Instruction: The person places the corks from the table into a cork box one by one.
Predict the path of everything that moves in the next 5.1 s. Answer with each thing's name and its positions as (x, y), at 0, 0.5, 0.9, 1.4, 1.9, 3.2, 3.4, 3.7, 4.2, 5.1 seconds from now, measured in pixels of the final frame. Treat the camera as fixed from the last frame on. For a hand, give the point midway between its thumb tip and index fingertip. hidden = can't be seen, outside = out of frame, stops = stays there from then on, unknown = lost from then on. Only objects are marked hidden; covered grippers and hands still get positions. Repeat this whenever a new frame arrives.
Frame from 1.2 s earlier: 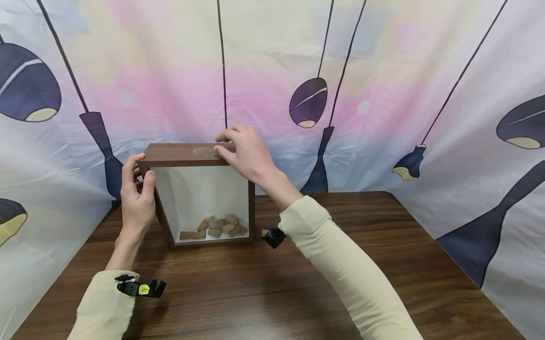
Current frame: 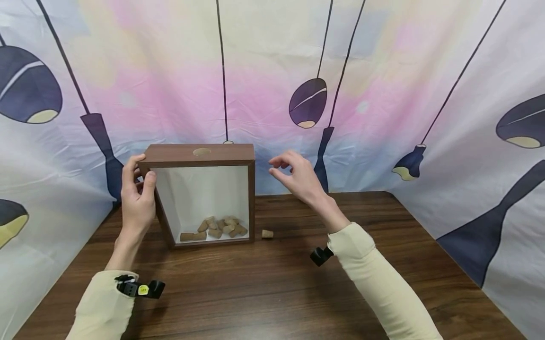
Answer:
small tan cork: (267, 233) (267, 233) (267, 233) (267, 233) (267, 232) (269, 195) (270, 182) (268, 163) (244, 143) (206, 145)
right hand: (261, 168) (263, 196) (264, 214) (261, 228) (260, 232) (262, 195) (262, 182) (261, 163) (237, 143) (198, 146)

